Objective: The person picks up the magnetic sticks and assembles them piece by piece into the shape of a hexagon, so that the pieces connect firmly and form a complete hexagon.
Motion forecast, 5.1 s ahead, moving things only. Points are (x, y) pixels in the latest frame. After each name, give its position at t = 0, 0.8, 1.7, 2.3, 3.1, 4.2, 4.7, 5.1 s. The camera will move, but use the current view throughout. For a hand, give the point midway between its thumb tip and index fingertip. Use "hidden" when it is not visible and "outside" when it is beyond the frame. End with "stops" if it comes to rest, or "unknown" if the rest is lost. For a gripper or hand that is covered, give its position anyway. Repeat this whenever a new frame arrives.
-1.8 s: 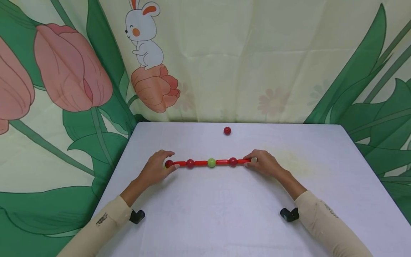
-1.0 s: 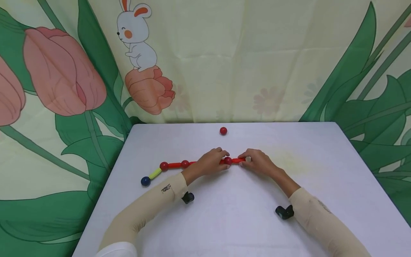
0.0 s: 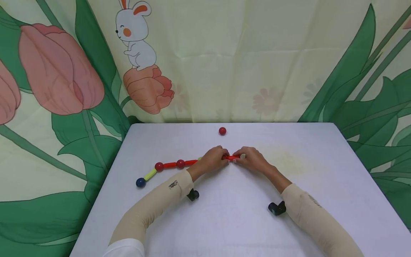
red magnetic ball: (222, 131) (222, 131) (225, 132) (237, 138) (244, 156) (244, 159) (241, 160) (240, 161)
left hand: (232, 160) (230, 159) (230, 160) (231, 159) (231, 159) (232, 161) (237, 161) (241, 162)
right hand: (236, 159) (231, 136) (225, 134) (239, 139) (245, 157) stops

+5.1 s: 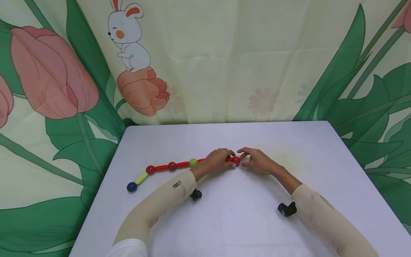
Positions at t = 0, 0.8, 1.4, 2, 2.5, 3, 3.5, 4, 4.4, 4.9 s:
chain of magnetic sticks and balls: (172, 166) (172, 166) (172, 166) (172, 166) (171, 166) (174, 165) (181, 165) (187, 165) (188, 164) (190, 162)
red magnetic ball: (236, 161) (236, 161) (237, 161) (236, 161) (236, 161) (236, 161) (245, 160) (252, 161) stops
yellow-green magnetic stick: (266, 173) (268, 170) (253, 162) (246, 160) (247, 161) (246, 161) (256, 160) (263, 162) (263, 163) (260, 167)
left hand: (238, 162) (238, 162) (238, 162) (237, 162) (229, 159) (186, 163) (156, 173) (157, 181) (160, 181) (165, 179)
right hand: (242, 159) (267, 173) (252, 164) (244, 163) (247, 164) (249, 162) (259, 161) (268, 163) (267, 166) (265, 170)

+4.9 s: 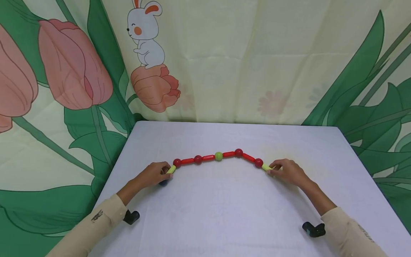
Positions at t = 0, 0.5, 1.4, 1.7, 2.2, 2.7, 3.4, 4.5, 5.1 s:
chain of magnetic sticks and balls: (198, 159) (205, 156) (207, 156) (208, 158) (210, 155) stops
red magnetic ball: (259, 163) (254, 164) (251, 164) (249, 165) (241, 169) (240, 169) (240, 170) (237, 170) (234, 172)
yellow-green magnetic stick: (267, 168) (259, 174) (254, 175) (250, 176) (235, 179) (235, 179) (234, 179) (227, 177) (223, 177)
left hand: (173, 175) (181, 173) (183, 172) (188, 176) (196, 177) (196, 173) (200, 177) (204, 177) (206, 176)
right hand: (271, 172) (260, 173) (256, 168) (253, 169) (245, 171) (242, 170) (237, 175) (233, 176) (230, 176)

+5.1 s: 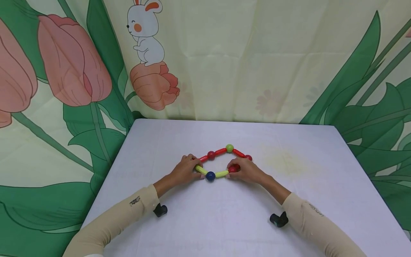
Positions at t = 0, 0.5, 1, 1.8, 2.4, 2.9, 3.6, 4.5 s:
left hand: (205, 174) (201, 169) (194, 166) (198, 165) (207, 161) (209, 161) (208, 156) (208, 154)
right hand: (229, 173) (232, 172) (249, 156) (247, 159) (238, 150) (230, 149) stops

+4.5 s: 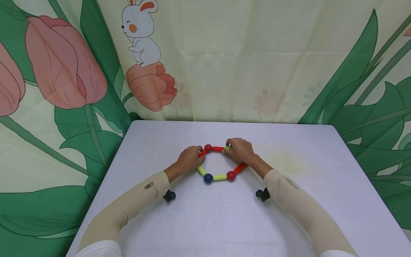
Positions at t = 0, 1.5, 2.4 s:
left hand: (206, 156) (201, 163) (202, 162)
right hand: (227, 150) (242, 164) (243, 165)

